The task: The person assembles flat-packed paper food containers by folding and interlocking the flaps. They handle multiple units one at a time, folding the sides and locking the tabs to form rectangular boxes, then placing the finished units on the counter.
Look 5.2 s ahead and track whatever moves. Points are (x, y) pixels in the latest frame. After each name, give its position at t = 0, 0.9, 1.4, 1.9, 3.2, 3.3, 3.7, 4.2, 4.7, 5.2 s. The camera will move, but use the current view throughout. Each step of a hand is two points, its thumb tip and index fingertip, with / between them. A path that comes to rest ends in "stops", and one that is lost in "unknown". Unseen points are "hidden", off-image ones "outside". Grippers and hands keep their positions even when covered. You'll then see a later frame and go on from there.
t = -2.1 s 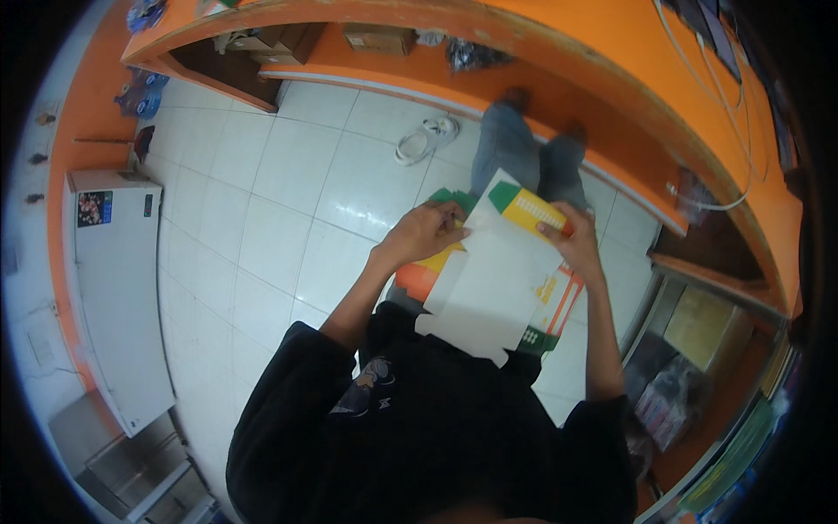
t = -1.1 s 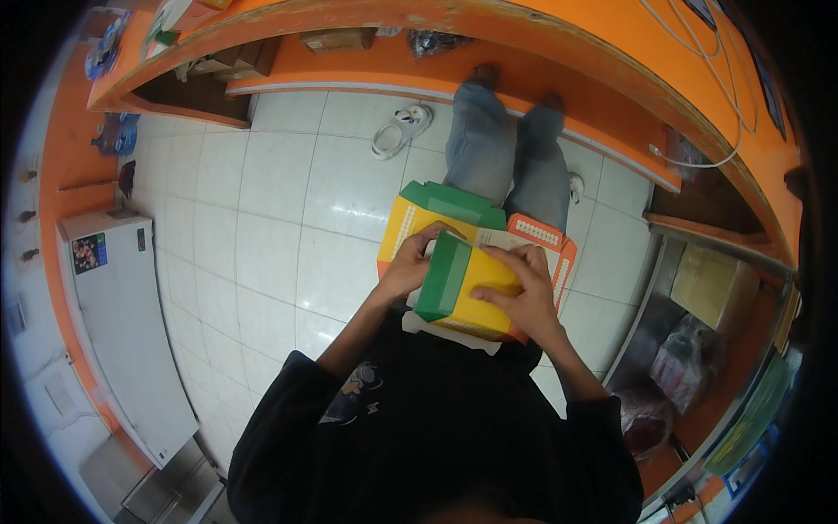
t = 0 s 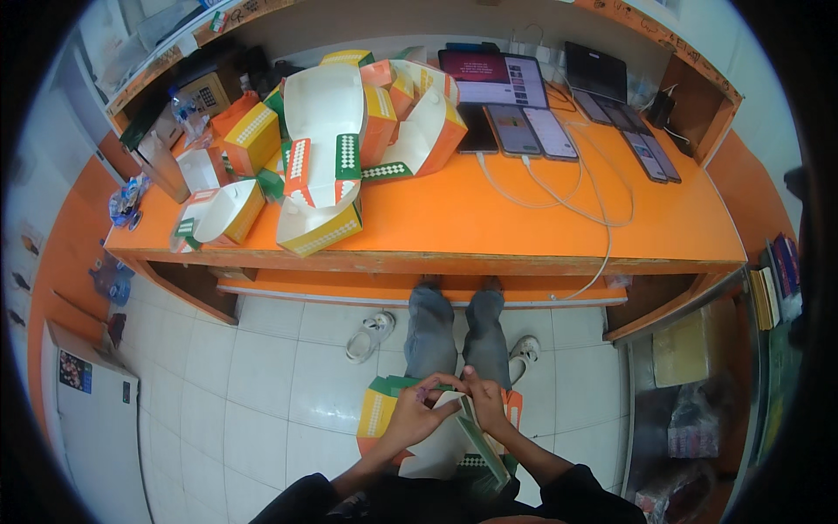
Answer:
white, yellow, green and orange paper food box: (456, 443) (427, 395) (423, 399) (432, 395) (423, 379) (425, 377) (431, 372) (430, 371) (450, 366) (446, 378)
left hand: (458, 404)/(461, 386) (403, 386)/(392, 367) (410, 404)/(398, 375) (413, 397)/(400, 367) (407, 418)/(398, 402) (406, 414)/(396, 399) (389, 396)/(385, 396) (390, 401)/(384, 409) (411, 383)/(405, 383) (413, 404)/(409, 404)
right hand: (468, 368)/(466, 402) (476, 359)/(467, 351) (435, 401)/(434, 374) (461, 368)/(456, 346) (432, 436)/(429, 435) (432, 435)/(429, 434) (427, 421)/(422, 422) (420, 425)/(414, 422) (393, 416)/(403, 409) (474, 392)/(475, 389)

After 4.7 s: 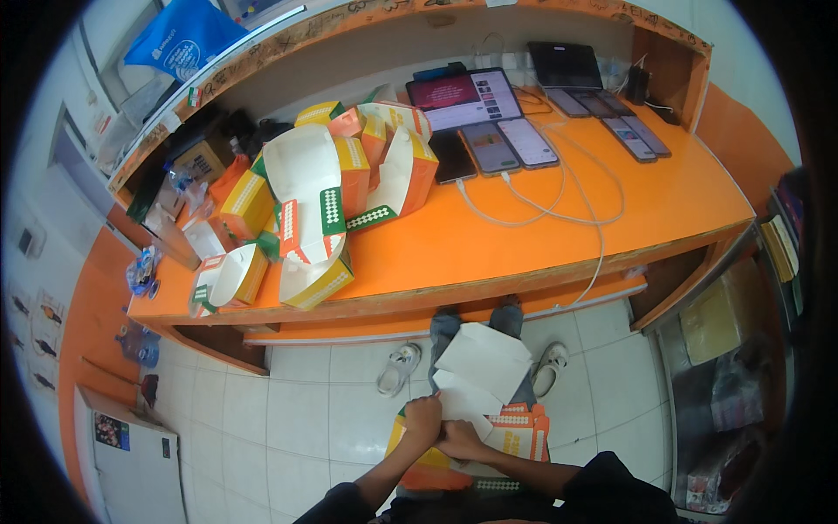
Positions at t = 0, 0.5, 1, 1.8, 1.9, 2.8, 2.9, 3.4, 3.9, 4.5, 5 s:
white, yellow, green and orange paper food box: (473, 388) (470, 400) (470, 410) (470, 408) (469, 407) (419, 389) (423, 386) (458, 413) (414, 424) (370, 417) (379, 397)
left hand: (437, 410)/(431, 411) (440, 429)/(437, 430) (461, 452)/(469, 447) (472, 439)/(456, 424) (473, 439)/(457, 423) (419, 425)/(408, 407) (434, 428)/(419, 409) (483, 460)/(472, 440) (482, 451)/(485, 442) (437, 425)/(432, 405) (436, 435)/(440, 425)
right hand: (422, 444)/(432, 435) (499, 410)/(500, 407) (511, 422)/(509, 404) (484, 423)/(500, 422) (483, 424)/(498, 422) (477, 411)/(487, 395) (485, 408)/(497, 390) (518, 418)/(524, 401) (488, 415)/(483, 409) (442, 447)/(439, 433) (461, 423)/(459, 415)

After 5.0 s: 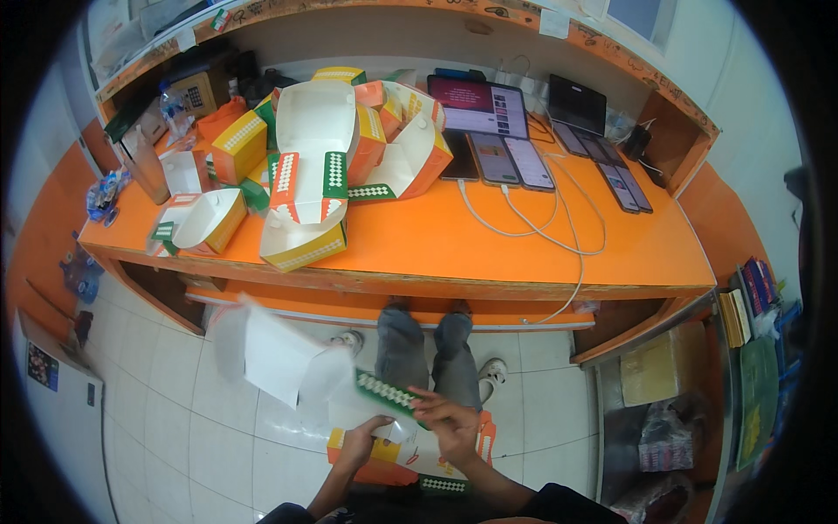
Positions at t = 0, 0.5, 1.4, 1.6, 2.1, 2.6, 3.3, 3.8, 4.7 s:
white, yellow, green and orange paper food box: (334, 380) (428, 433) (393, 454) (398, 452) (399, 448) (404, 447) (425, 444) (416, 446) (409, 454)
left hand: (383, 428)/(388, 419) (375, 478)/(371, 469) (383, 394)/(367, 375) (401, 395)/(393, 380) (397, 395)/(382, 369) (395, 410)/(380, 382) (422, 400)/(417, 391) (401, 394)/(400, 384) (392, 409)/(384, 391)
right hand: (422, 418)/(423, 410) (466, 408)/(494, 377) (392, 411)/(384, 386) (401, 414)/(398, 386) (410, 417)/(404, 398) (413, 401)/(412, 398) (465, 399)/(466, 398) (452, 400)/(455, 399) (437, 390)/(437, 390)

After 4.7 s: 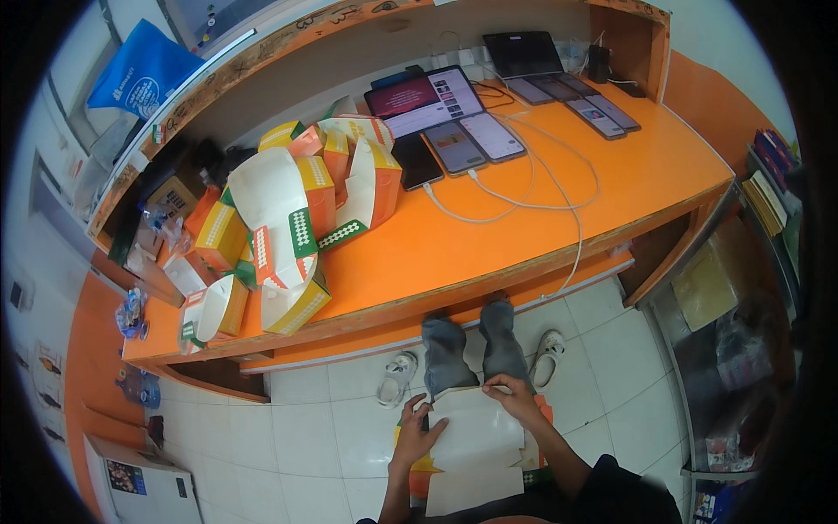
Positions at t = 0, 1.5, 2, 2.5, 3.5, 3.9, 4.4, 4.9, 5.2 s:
left hand: (445, 421)/(433, 406) (459, 418)/(451, 423) (459, 420)/(449, 422) (458, 423)/(454, 425) (458, 427)/(452, 428) (458, 428)/(452, 428) (457, 433)/(454, 436) stops
right hand: (484, 390)/(485, 389) (467, 418)/(477, 416) (461, 433)/(464, 429) (465, 426)/(467, 422) (464, 431)/(463, 426) stops

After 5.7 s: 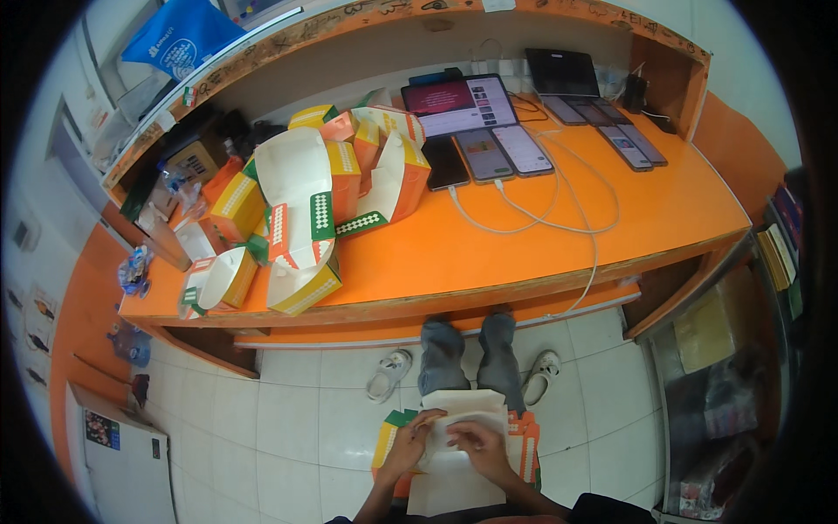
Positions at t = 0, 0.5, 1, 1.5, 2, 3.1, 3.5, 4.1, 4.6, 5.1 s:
white, yellow, green and orange paper food box: (457, 461) (453, 450) (453, 460) (459, 454) (462, 407) (497, 427) (494, 409) (504, 400) (494, 397) (481, 411)
left hand: (431, 423)/(442, 415) (418, 405)/(402, 388) (452, 417)/(443, 412) (452, 423)/(441, 415) (472, 389)/(459, 384) (503, 417)/(495, 403) (508, 399)/(498, 386) (513, 400)/(504, 388) (513, 365)/(500, 353) (486, 385)/(468, 379)
right hand: (455, 437)/(456, 424) (482, 414)/(475, 413) (463, 429)/(462, 416) (538, 146)/(528, 143) (520, 121)/(509, 107) (521, 113)/(504, 94) (530, 124)/(510, 108) (526, 118)/(509, 93) (556, 322)/(557, 321) (501, 373)/(506, 364)

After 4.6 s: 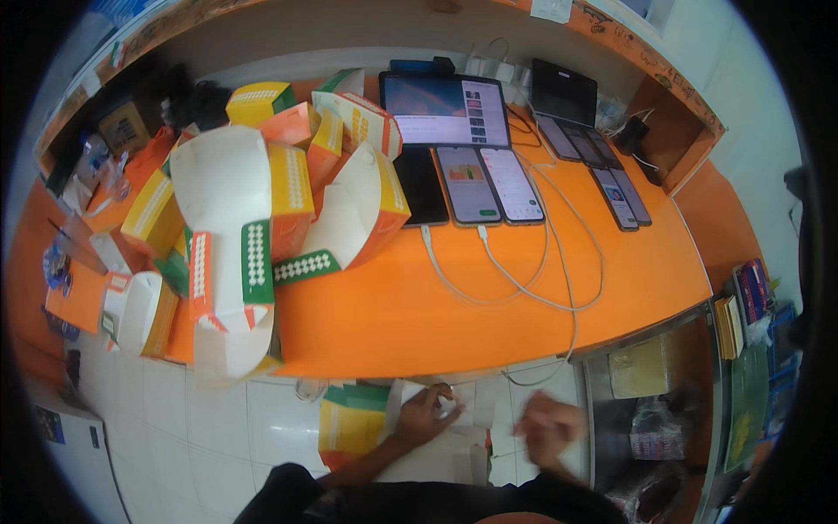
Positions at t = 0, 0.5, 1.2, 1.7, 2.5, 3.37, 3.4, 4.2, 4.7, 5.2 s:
white, yellow, green and orange paper food box: (439, 439) (424, 450) (419, 448) (418, 447) (423, 447) (423, 447) (423, 448) (420, 446) (416, 434) (396, 431)
left hand: (460, 409)/(447, 395) (430, 426)/(412, 419) (415, 418)/(411, 413) (418, 419)/(413, 414) (417, 418)/(413, 413) (416, 423)/(412, 417) (417, 423)/(412, 417) (415, 412)/(408, 407) (425, 423)/(423, 410) (450, 496)/(466, 455)
right hand: (525, 410)/(526, 410) (445, 412)/(451, 403) (422, 411)/(422, 415) (420, 408)/(422, 414) (423, 413)/(426, 415) (421, 424)/(424, 424) (419, 425)/(424, 425) (418, 420)/(418, 416) (421, 408)/(418, 397) (410, 400)/(401, 378)

